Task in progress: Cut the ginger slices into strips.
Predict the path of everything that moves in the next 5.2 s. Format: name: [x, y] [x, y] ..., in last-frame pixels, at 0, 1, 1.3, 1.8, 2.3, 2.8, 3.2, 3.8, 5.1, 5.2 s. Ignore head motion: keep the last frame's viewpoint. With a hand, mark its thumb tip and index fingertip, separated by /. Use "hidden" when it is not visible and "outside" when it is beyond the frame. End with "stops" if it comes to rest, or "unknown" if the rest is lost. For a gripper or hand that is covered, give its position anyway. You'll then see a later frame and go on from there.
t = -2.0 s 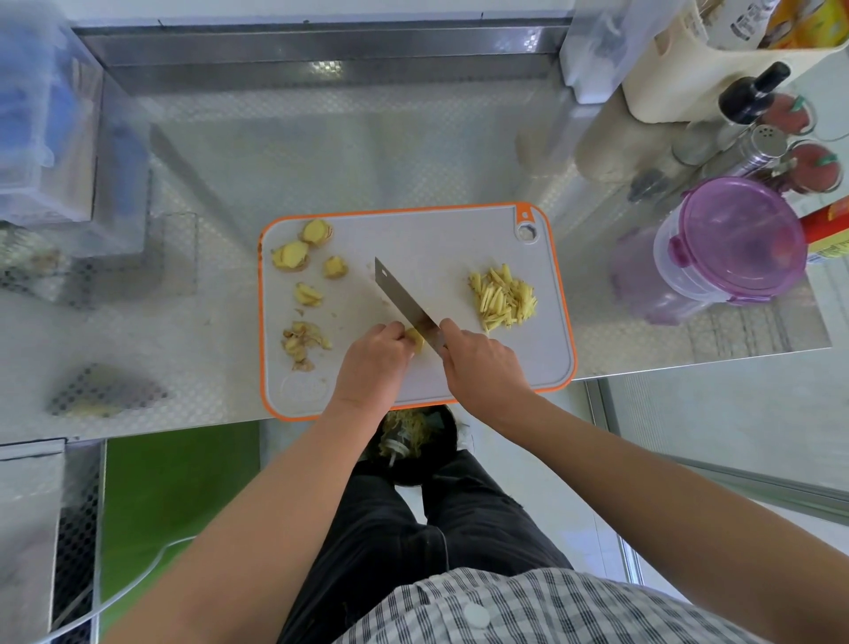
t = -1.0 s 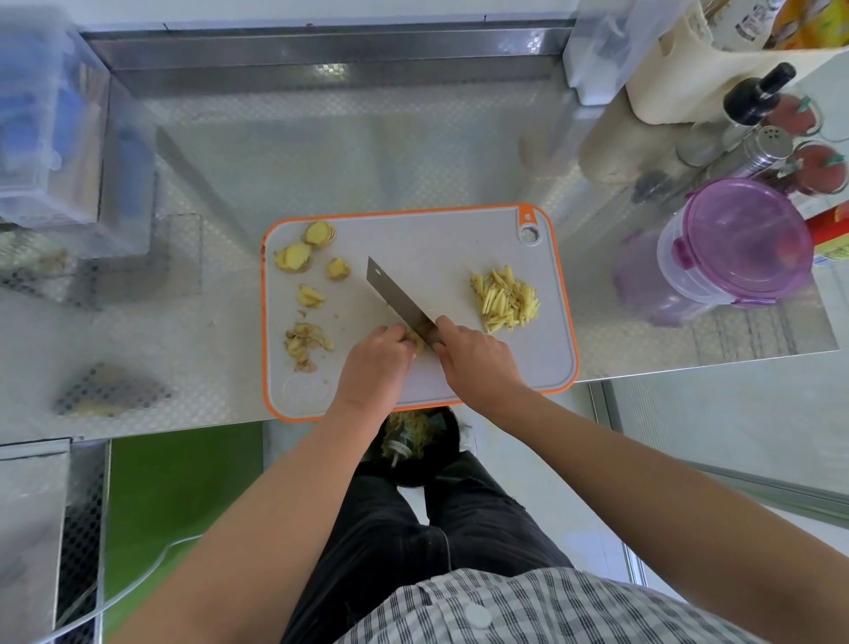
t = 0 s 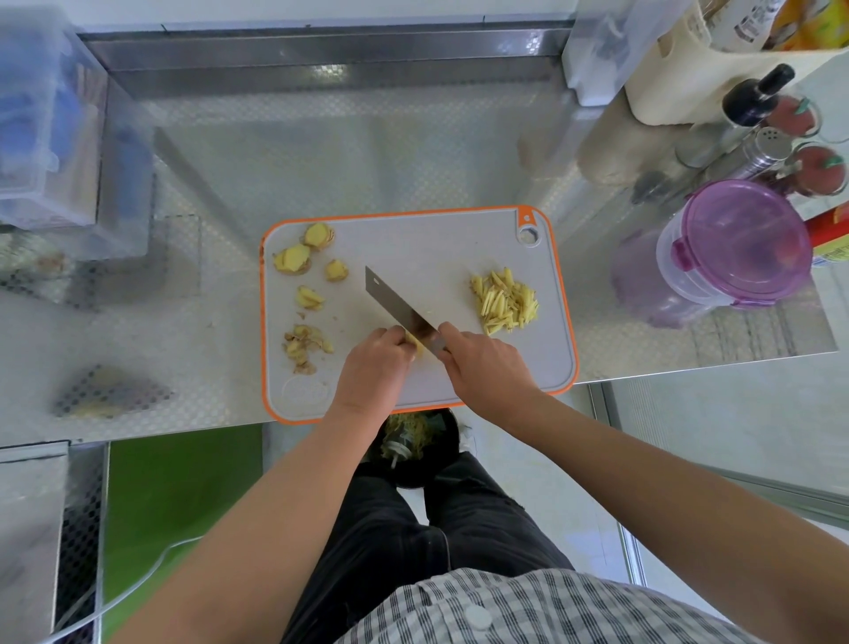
left hand: [386, 378]/[399, 367] [393, 374]/[400, 369] [387, 379]/[398, 371] [398, 367]/[402, 365] [404, 349]/[412, 356] stops

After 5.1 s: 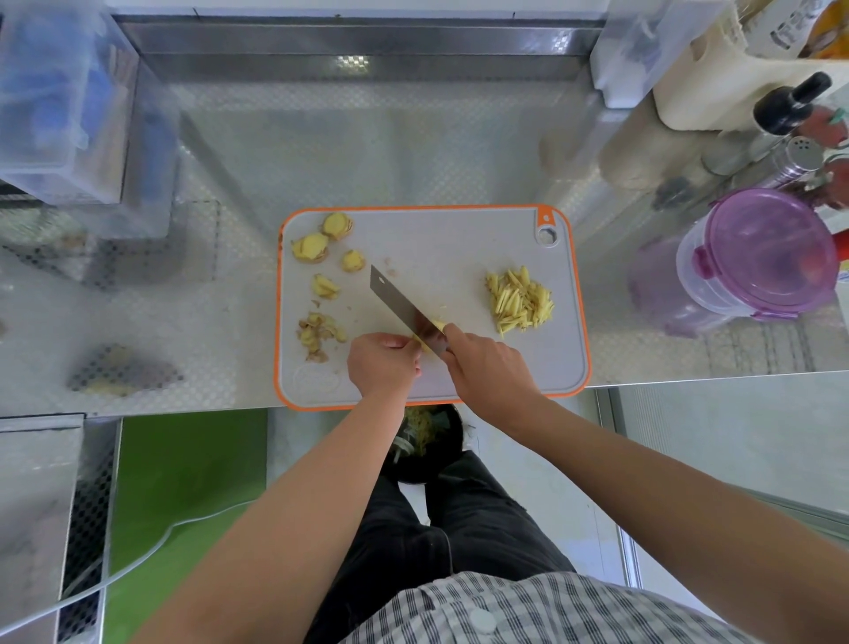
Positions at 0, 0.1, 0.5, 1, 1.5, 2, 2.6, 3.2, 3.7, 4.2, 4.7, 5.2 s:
steel kitchen knife: [409, 311] [409, 312] [406, 313] [405, 315] [408, 302] [409, 309] [427, 291] [433, 302] [484, 268] [449, 254] [441, 273] [468, 288]
stack of ginger slices: [422, 343] [423, 343] [422, 343] [427, 341] [426, 345] [424, 345] [449, 328] [473, 311] hidden hidden hidden hidden
small stack of ginger slices: [354, 260] [354, 260] [354, 260] [354, 260] [354, 260] [354, 260] [354, 260] [354, 260] [354, 260] [373, 276] [392, 291] [430, 330]
left hand: [412, 348]/[423, 350] [412, 346]/[423, 351] [413, 347]/[425, 351] [410, 352]/[422, 357] [412, 348]/[421, 350] [411, 353]/[420, 351] [410, 343]/[418, 343] [402, 336]/[403, 333] [393, 305]/[389, 290] [357, 272]/[352, 258] [388, 305]/[386, 285] [428, 343]/[424, 305]
right hand: [449, 347]/[450, 343] [449, 348]/[450, 342] [454, 351]/[449, 344] [448, 347]/[448, 342] [443, 340]/[447, 335] [440, 346]/[448, 346] [449, 331]/[459, 334] [460, 341]/[463, 331] [499, 309]/[503, 309] [469, 291]/[477, 292] [460, 306]/[465, 304] [488, 326]/[493, 316]

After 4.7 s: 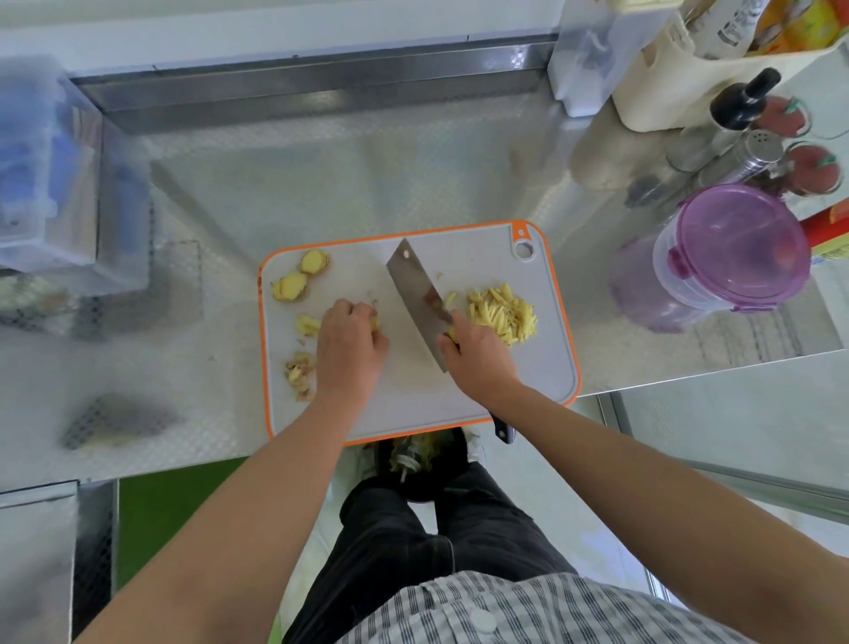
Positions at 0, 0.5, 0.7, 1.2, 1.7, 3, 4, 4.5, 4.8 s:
steel kitchen knife: [422, 300] [450, 313] [427, 330] [423, 332] [421, 331] [417, 323] [409, 329] stops
small stack of ginger slices: [375, 323] [417, 357] [413, 357] [417, 358] [419, 357] [416, 360] stops
left hand: [373, 337]/[369, 317] [416, 371]/[408, 332] [416, 362]/[404, 350] [419, 349]/[416, 356] [421, 348]/[413, 354] [419, 349]/[414, 358] [418, 352]/[414, 356] stops
right hand: [444, 331]/[448, 327] [473, 349]/[478, 337] [460, 365]/[465, 357] [457, 368]/[460, 362] [456, 368]/[456, 359] [450, 361]/[456, 362] [451, 370]/[452, 369] [448, 368]/[452, 368] [447, 371]/[445, 358]

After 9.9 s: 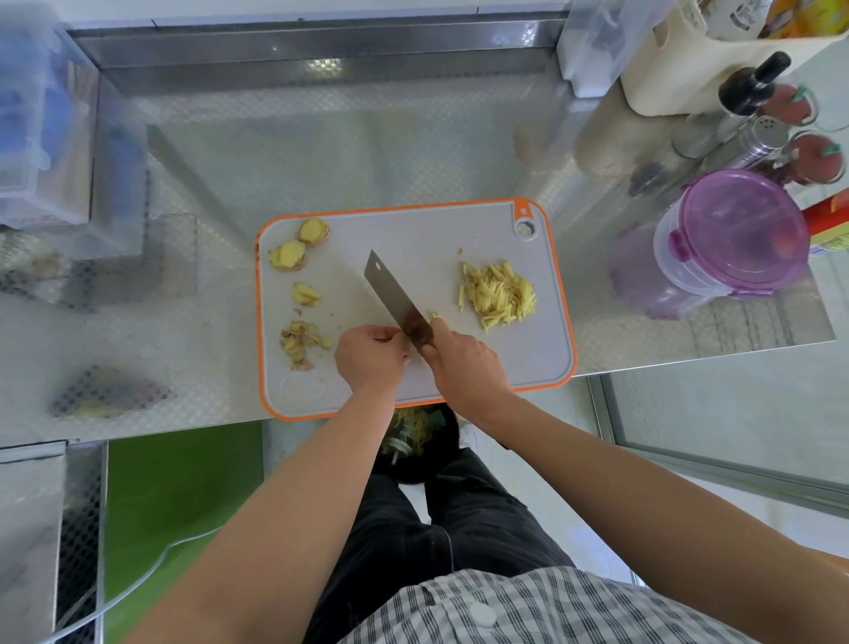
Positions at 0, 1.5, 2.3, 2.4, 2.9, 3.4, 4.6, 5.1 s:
steel kitchen knife: [399, 301] [417, 288] [475, 276] [442, 281] [413, 240] [411, 239] [415, 299] [408, 303]
stack of ginger slices: [313, 231] [313, 231] [313, 231] [313, 231] [320, 224] [338, 232] [406, 328] [404, 328]
left hand: [399, 335]/[408, 335] [393, 332]/[404, 336] [397, 335]/[400, 329] [396, 330]/[399, 326] [328, 253]/[311, 222] [339, 249]/[325, 228] [397, 349]/[402, 343] [396, 352]/[401, 347]
right hand: [430, 342]/[435, 335] [439, 330]/[449, 331] [486, 315]/[493, 319] [467, 321]/[472, 315] [434, 279]/[445, 282] [432, 275]/[442, 280] [448, 338]/[457, 339] [450, 340]/[448, 335]

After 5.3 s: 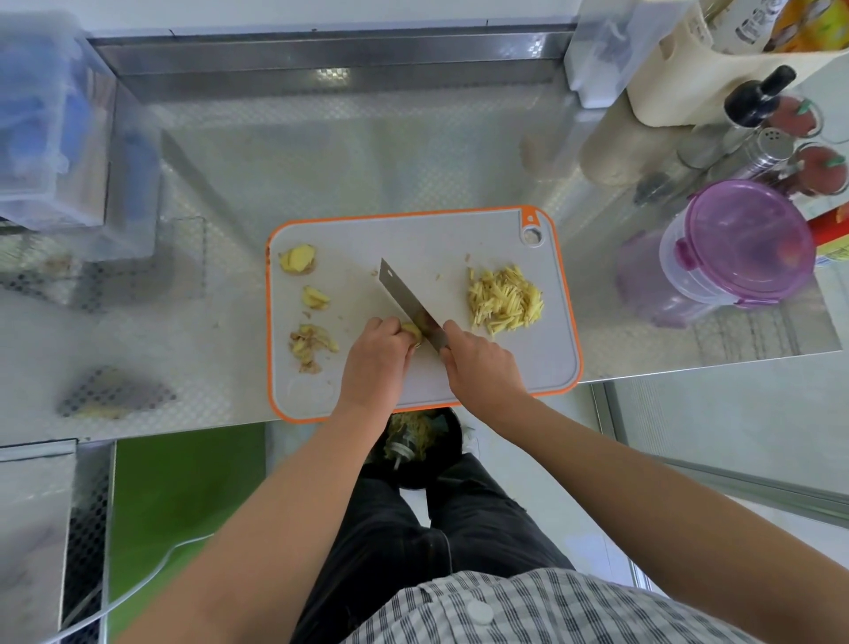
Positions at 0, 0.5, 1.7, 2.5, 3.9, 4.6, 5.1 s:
right hand: [449, 346]/[451, 341] [450, 344]/[449, 340] [447, 338]/[449, 339] [442, 337]/[444, 337] [439, 337]/[442, 336] [441, 338]/[441, 336] [434, 335]/[439, 334]

